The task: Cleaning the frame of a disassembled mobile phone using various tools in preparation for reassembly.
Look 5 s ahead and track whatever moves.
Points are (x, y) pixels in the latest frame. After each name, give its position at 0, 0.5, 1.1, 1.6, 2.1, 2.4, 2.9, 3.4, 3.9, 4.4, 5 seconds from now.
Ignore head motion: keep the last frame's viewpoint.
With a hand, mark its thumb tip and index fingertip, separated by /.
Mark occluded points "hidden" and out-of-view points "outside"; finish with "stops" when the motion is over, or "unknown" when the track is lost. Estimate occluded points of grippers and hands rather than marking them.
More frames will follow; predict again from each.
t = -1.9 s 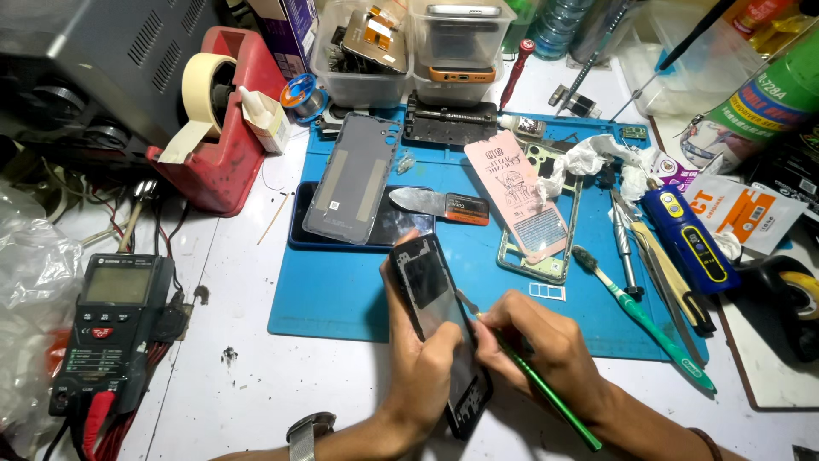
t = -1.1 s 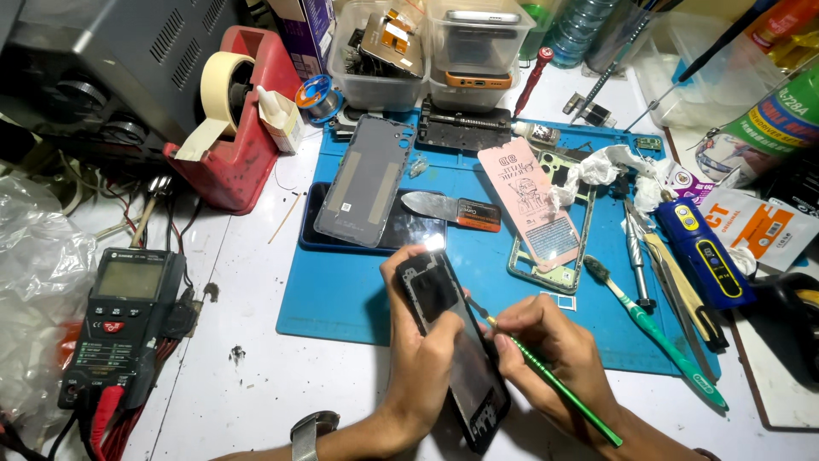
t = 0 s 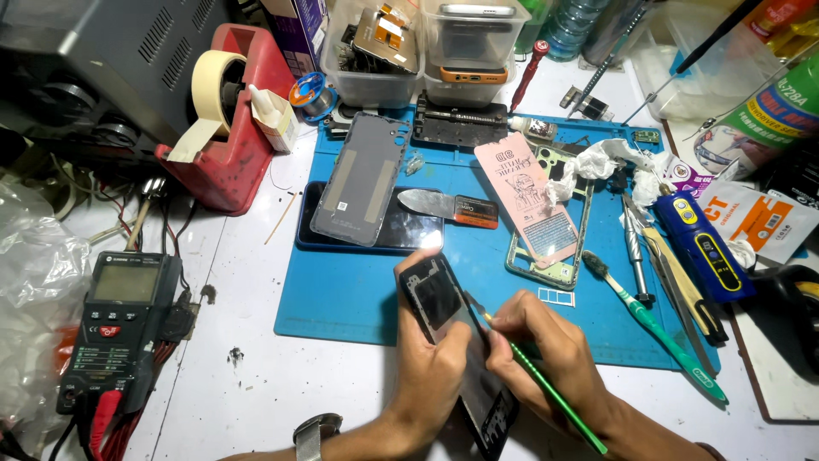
black phone frame: (459, 353) (470, 364) (469, 365) (470, 361) (472, 364) stops
green-handled craft knife: (537, 375) (532, 365) (530, 365) (538, 375) (538, 370) (527, 354) (527, 345) (530, 351) (531, 353) (531, 346) (550, 381)
left hand: (458, 330)/(445, 262) (471, 336)/(450, 267) (474, 334)/(450, 268) (469, 338)/(451, 267) (474, 339)/(453, 267) (472, 341)/(454, 270) (476, 337)/(455, 269) (475, 339)/(457, 269) stops
right hand: (490, 336)/(502, 338) (488, 330)/(499, 330) (487, 329)/(499, 332) (490, 337)/(503, 340) (490, 328)/(506, 332) (484, 321)/(496, 323) (484, 315)/(491, 312) (485, 319)/(496, 318) (483, 320)/(495, 317) (484, 316)/(494, 313) (497, 339)/(509, 341)

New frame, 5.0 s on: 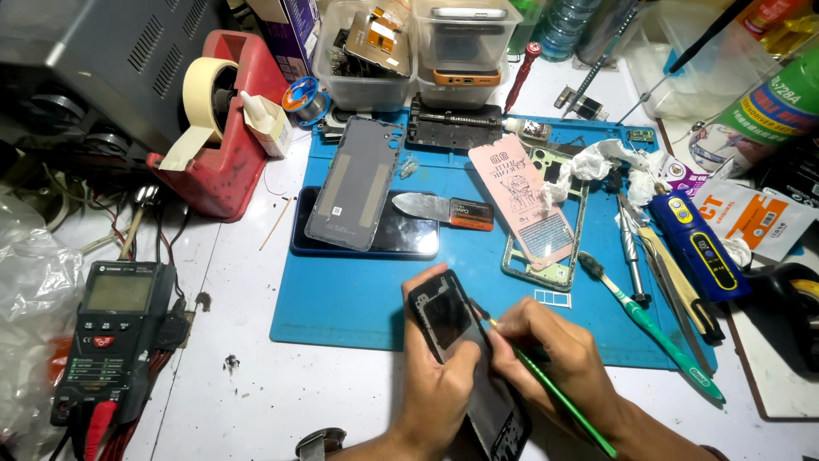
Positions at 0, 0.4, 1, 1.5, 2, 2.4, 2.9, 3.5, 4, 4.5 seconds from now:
green-handled craft knife: (544, 380) (544, 389) (541, 385) (535, 375) (539, 352) (542, 362) (541, 362) (561, 354) (541, 378) (539, 376)
left hand: (470, 344)/(450, 270) (467, 348)/(448, 270) (466, 347)/(446, 269) (476, 341)/(449, 274) (472, 352)/(458, 273) (462, 327)/(463, 281) (463, 327)/(468, 290) (464, 327)/(482, 288) (458, 329)/(474, 289) (462, 333)/(478, 292)
right hand: (491, 339)/(503, 341) (497, 354)/(514, 359) (495, 351)/(507, 353) (483, 338)/(495, 338) (490, 325)/(499, 307) (496, 331)/(498, 317) (494, 329)/(498, 322) (519, 326)/(512, 314) (501, 342)/(504, 331) (496, 339)/(502, 331)

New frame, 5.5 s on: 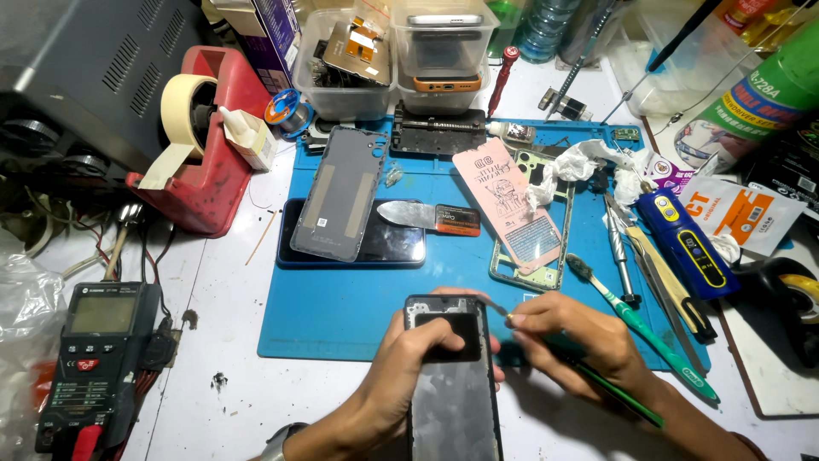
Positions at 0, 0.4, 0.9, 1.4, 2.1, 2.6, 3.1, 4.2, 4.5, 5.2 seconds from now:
black phone frame: (452, 389) (457, 398) (466, 408) (464, 406) (445, 379) (447, 380) (454, 383) (452, 389) (452, 386) (460, 386)
green-handled craft knife: (576, 364) (567, 349) (546, 371) (566, 349) (561, 382) (538, 383) (521, 371) (555, 386) (531, 386) (526, 388)
left hand: (459, 340)/(488, 303) (469, 353)/(477, 306) (481, 364)/(486, 316) (477, 360)/(485, 316) (445, 328)/(460, 284) (449, 329)/(465, 289) (452, 330)/(463, 292) (455, 347)/(489, 298) (450, 343)/(483, 293) (455, 344)/(479, 294)
right hand: (522, 344)/(521, 327) (502, 324)/(500, 307) (503, 327)/(512, 326) (522, 310)/(529, 311) (512, 343)/(517, 317) (484, 346)/(491, 342) (475, 334)/(481, 329) (506, 343)/(506, 333) (494, 355)/(500, 340) (487, 347)/(493, 337)

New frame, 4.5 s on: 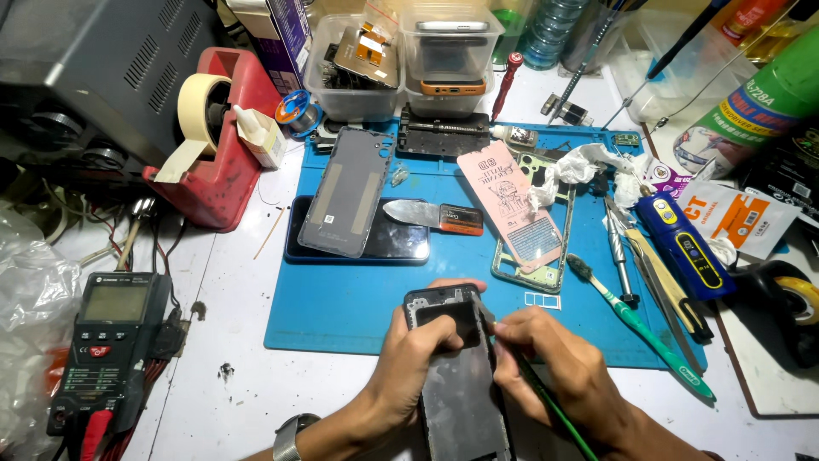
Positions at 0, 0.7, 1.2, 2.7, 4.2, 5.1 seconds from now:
green-handled craft knife: (535, 382) (530, 383) (524, 384) (576, 362) (589, 364) (583, 361)
left hand: (457, 337)/(489, 290) (461, 339)/(485, 291) (459, 340)/(481, 289) (461, 341)/(504, 299) (467, 355)/(512, 321) (464, 349)/(515, 322)
right hand: (499, 351)/(505, 336) (492, 344)/(498, 333) (488, 348)/(490, 333) (529, 345)/(518, 326) (533, 351)/(526, 340) (531, 351)/(520, 338)

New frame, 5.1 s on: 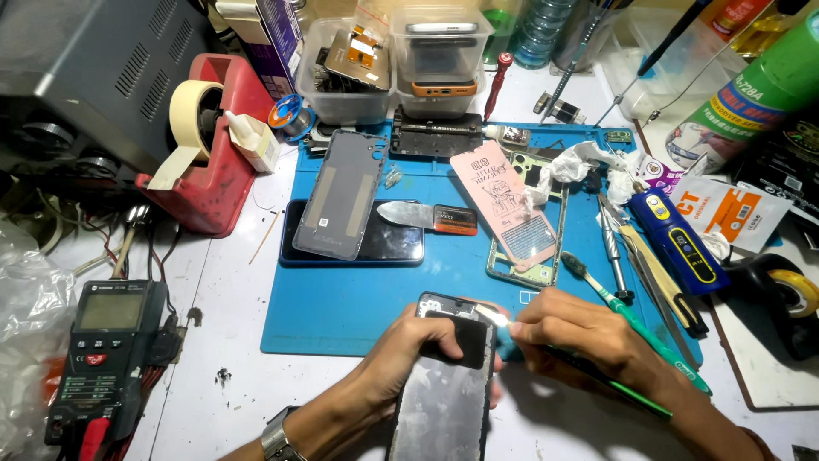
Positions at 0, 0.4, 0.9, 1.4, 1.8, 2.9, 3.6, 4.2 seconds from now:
black phone frame: (445, 388) (444, 388) (444, 390) (444, 389) (445, 390) (446, 390) (447, 394) (457, 404)
green-handled craft knife: (575, 359) (591, 367) (592, 368) (585, 369) (571, 364) (565, 367) (591, 363) (537, 368)
left hand: (456, 349)/(508, 321) (457, 346)/(492, 351) (456, 350)/(504, 332) (456, 351)/(507, 329) (455, 350)/(506, 322) (460, 353)/(505, 335) (457, 355)/(507, 326) (468, 371)/(495, 361)
right hand: (524, 350)/(512, 337) (527, 349)/(540, 345) (530, 340)/(539, 342) (519, 354)/(523, 340) (518, 355)/(516, 339) (514, 356)/(509, 336) (536, 327)/(522, 306) (482, 327)/(498, 318)

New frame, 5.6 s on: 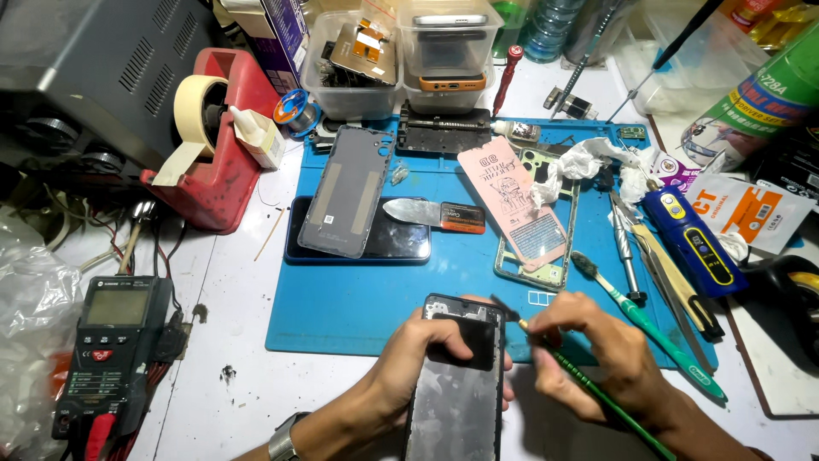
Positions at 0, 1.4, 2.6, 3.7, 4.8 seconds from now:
black phone frame: (457, 391) (466, 399) (430, 364) (448, 401) (423, 430)
green-handled craft knife: (585, 380) (577, 339) (590, 385) (559, 380) (585, 360)
left hand: (464, 348)/(507, 328) (472, 370)/(521, 340) (434, 311)/(478, 274) (475, 368)/(517, 343) (468, 408)/(520, 416)
right hand: (538, 352)/(536, 330) (534, 318)/(520, 302) (534, 368)/(541, 367) (518, 370)/(522, 360) (544, 373)/(539, 365)

